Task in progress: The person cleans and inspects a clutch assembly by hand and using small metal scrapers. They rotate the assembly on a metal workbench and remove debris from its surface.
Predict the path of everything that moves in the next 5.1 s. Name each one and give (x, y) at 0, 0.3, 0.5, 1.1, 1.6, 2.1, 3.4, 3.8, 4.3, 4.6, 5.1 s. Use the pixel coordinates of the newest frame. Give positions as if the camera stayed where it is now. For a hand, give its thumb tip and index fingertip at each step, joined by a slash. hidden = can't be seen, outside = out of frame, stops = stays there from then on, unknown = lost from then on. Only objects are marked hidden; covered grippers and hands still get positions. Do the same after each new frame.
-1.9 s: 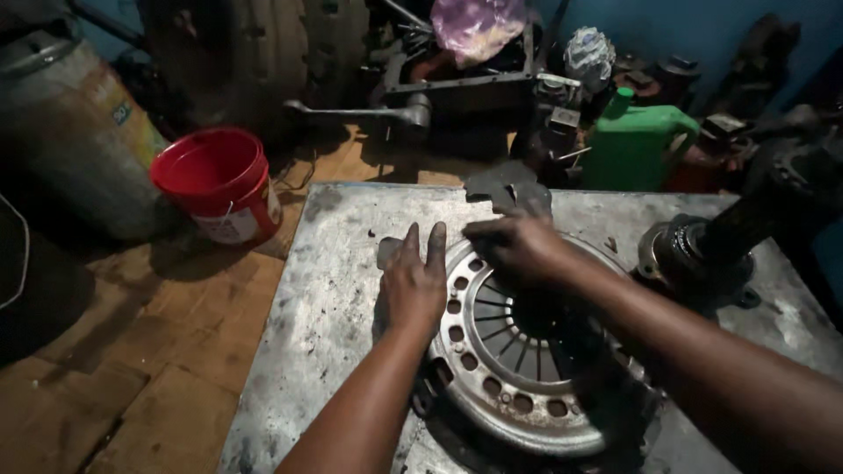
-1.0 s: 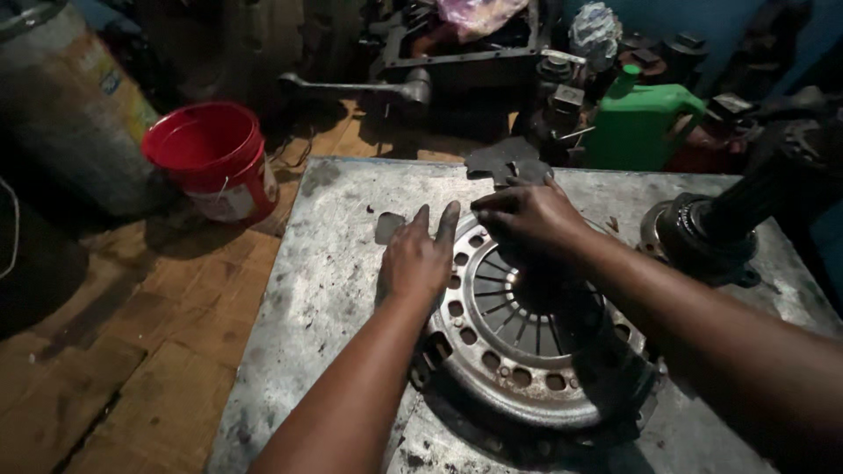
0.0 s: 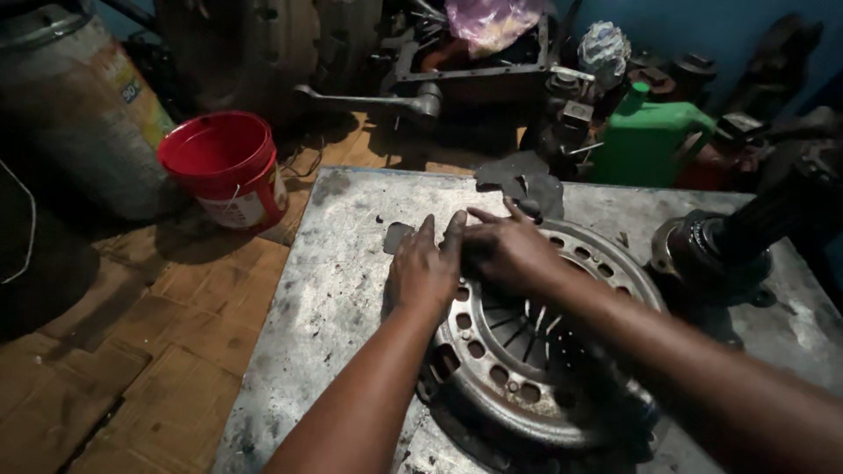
left hand: (461, 223)/(427, 216) (463, 220)/(429, 218) (461, 220)/(428, 217) (460, 222)/(427, 216) (460, 219)/(425, 212) (457, 217)/(418, 203) (456, 211)/(425, 204) (457, 208)/(425, 204) (455, 210)/(425, 206) (440, 201)/(428, 205) (419, 198)/(435, 213)
right hand: (473, 260)/(461, 242) (488, 248)/(472, 227) (492, 241)/(484, 222) (484, 240)/(472, 226) (470, 263)/(453, 244) (473, 261)/(454, 236) (505, 243)/(485, 221) (505, 238)/(482, 214) (487, 235)/(502, 230) (467, 236)/(472, 225) (472, 243)/(475, 225)

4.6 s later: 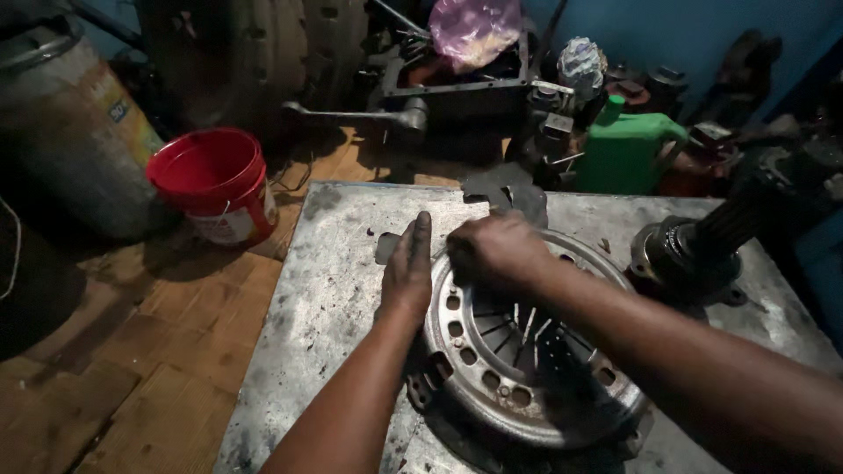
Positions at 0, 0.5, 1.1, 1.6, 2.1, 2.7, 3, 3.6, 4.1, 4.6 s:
left hand: (423, 223)/(413, 227) (403, 221)/(420, 234) (406, 216)/(434, 237) (409, 216)/(440, 240) (415, 213)/(440, 240) (419, 223)/(438, 249) (427, 224)/(439, 248) (432, 228)/(440, 252) (435, 223)/(448, 254) (428, 225)/(443, 252)
right hand: (451, 256)/(456, 245) (456, 262)/(458, 245) (441, 312)/(427, 281) (421, 413)/(412, 309) (435, 335)/(439, 266) (426, 361)/(415, 294) (438, 347)/(439, 263) (460, 303)/(455, 263) (472, 267)/(475, 244) (476, 278)/(469, 259)

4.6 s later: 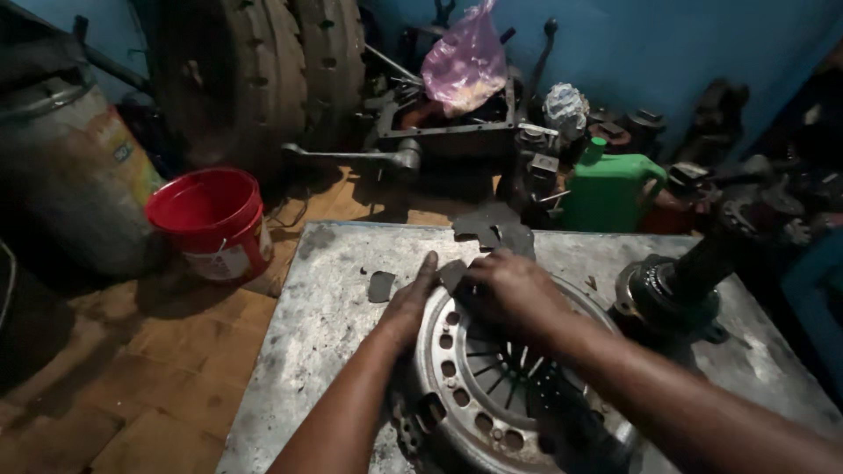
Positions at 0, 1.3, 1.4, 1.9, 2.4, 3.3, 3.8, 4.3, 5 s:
round metal clutch pressure plate: (524, 377) (522, 362) (520, 362) (498, 372) (517, 381) (523, 384) (519, 376) stops
small dark sandpaper piece: (454, 276) (536, 283) (539, 286) (481, 284) (486, 271) (477, 275) (481, 275) (482, 272) (474, 282)
left hand: (429, 258)/(442, 283) (463, 284)/(450, 275) (462, 285)/(451, 277) (409, 319)/(402, 315) (446, 339)/(451, 313) (461, 344)/(469, 332) (465, 334)/(471, 320) (394, 182)/(379, 157) (435, 297)/(436, 294)
right hand: (475, 308)/(467, 290) (558, 288)/(574, 271) (557, 289)/(565, 275) (502, 283)/(512, 263) (505, 266)/(512, 250) (498, 267)/(506, 250) (501, 269)/(509, 251) (503, 269)/(510, 256) (492, 281)/(498, 250)

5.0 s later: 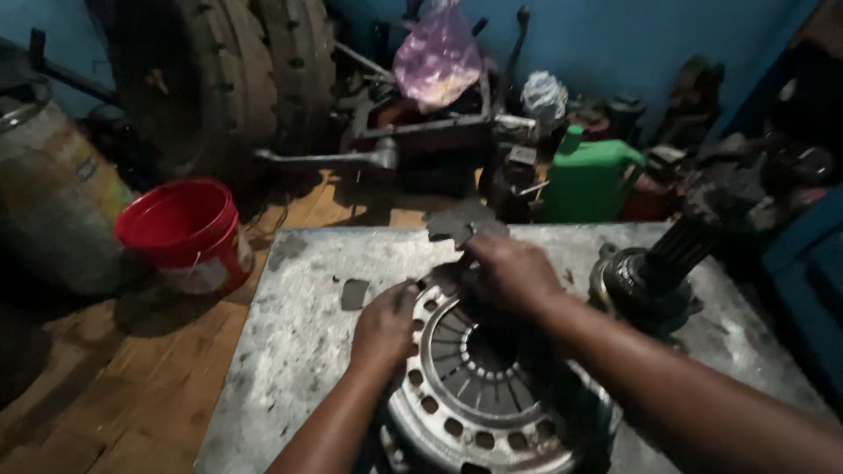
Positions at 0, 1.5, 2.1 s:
left hand: (411, 292)/(414, 289) (417, 269)/(414, 277) (423, 265)/(414, 271)
right hand: (468, 274)/(474, 241) (472, 329)/(426, 327) (476, 332)/(437, 327)

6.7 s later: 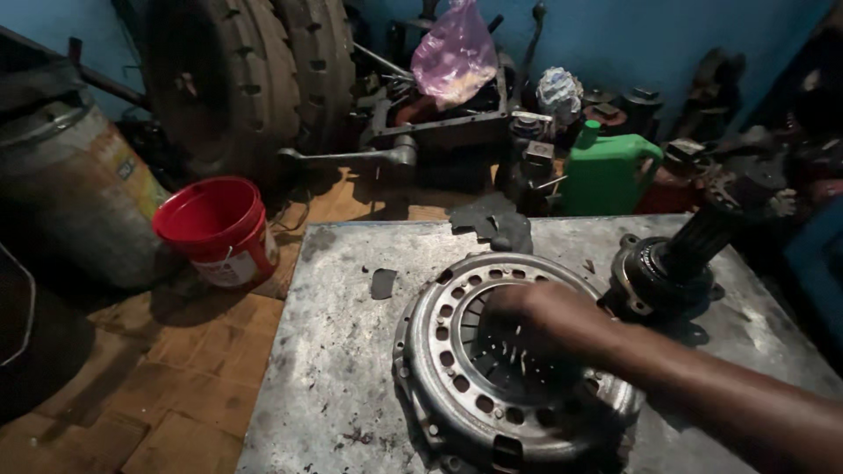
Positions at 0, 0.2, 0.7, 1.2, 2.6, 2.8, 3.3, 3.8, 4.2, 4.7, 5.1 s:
left hand: (152, 422)/(135, 425) (226, 358)/(216, 346) (451, 287)/(414, 264) (442, 293)/(424, 282) (443, 294)/(424, 279) (444, 296)/(419, 277) (445, 300)/(418, 275) (448, 294)/(419, 271) stops
right hand: (501, 332)/(484, 315) (486, 311)/(480, 291) (490, 369)/(480, 319) (490, 383)/(476, 318) (487, 382)/(467, 318) (481, 365)/(464, 324) (474, 362)/(472, 301) (475, 369)/(475, 304) (467, 392)/(464, 317) (466, 387)/(469, 315) (470, 371)/(476, 303)

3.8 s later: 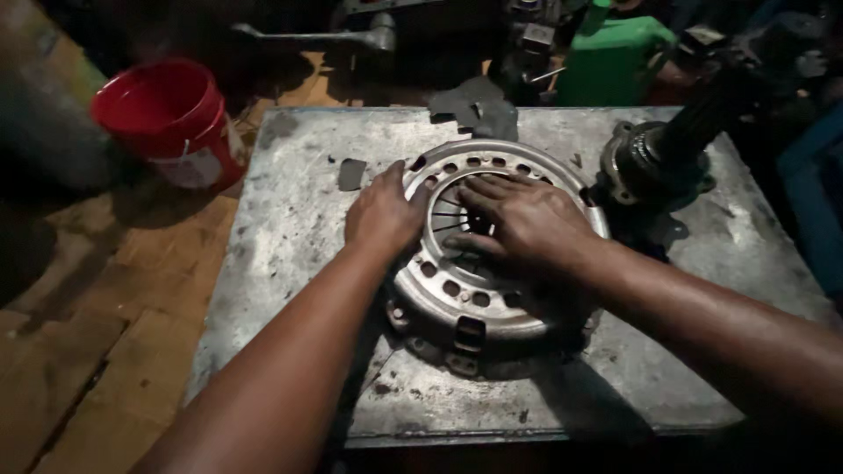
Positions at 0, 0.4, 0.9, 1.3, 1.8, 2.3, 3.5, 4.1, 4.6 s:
right hand: (452, 262)/(458, 196) (443, 284)/(445, 209) (441, 279)/(450, 207) (446, 264)/(459, 195) (441, 278)/(443, 200) (443, 293)/(446, 212) (457, 255)/(467, 189) (447, 260)/(467, 186) (460, 265)/(464, 197)

